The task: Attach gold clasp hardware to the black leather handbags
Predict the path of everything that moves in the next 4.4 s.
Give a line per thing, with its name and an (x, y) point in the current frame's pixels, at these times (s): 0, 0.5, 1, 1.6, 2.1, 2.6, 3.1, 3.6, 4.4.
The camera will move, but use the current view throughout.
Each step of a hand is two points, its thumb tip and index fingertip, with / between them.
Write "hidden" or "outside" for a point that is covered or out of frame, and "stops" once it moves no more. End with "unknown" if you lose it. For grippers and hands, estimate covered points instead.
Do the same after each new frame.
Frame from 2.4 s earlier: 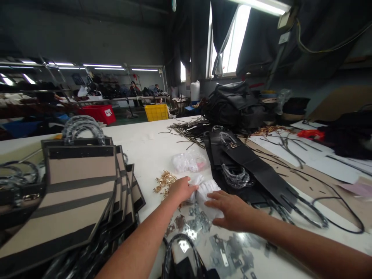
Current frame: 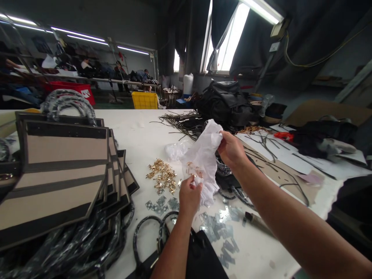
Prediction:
white tissue paper wrapping: (205, 161) (211, 176) (203, 179) (208, 181) (209, 172) (199, 180) (207, 171) (210, 165) (210, 167)
right hand: (219, 132)/(221, 135) (217, 149)/(220, 153) (202, 177)/(200, 175) (206, 159)/(205, 161) (212, 148)/(207, 144) (200, 165)/(198, 162) (201, 154)/(199, 154) (205, 142)/(207, 144) (212, 142)/(208, 137)

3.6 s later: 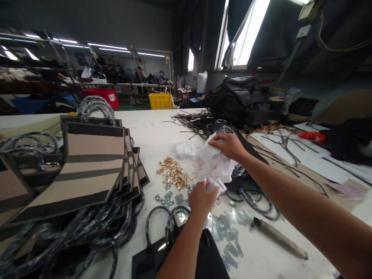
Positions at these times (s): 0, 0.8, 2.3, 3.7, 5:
white tissue paper wrapping: (215, 165) (215, 167) (209, 171) (211, 151) (202, 154)
right hand: (210, 141)/(213, 143) (217, 141)/(214, 137) (205, 154)/(211, 161) (205, 126)/(210, 134) (213, 141)/(210, 142)

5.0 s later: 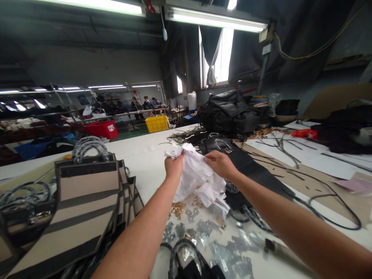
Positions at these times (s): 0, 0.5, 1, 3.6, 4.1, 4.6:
white tissue paper wrapping: (196, 177) (193, 172) (192, 192) hidden hidden (168, 231)
smaller white tissue sheet: (218, 205) (218, 205) hidden (208, 210) (206, 213) (203, 191)
left hand: (185, 153)/(183, 152) (182, 147)/(181, 148) (185, 177)/(184, 175) unknown
right hand: (205, 162)/(203, 163) (193, 171)/(194, 157) (190, 195)/(188, 192) (208, 208)/(209, 211) (206, 201)/(210, 207) (201, 175)/(205, 180)

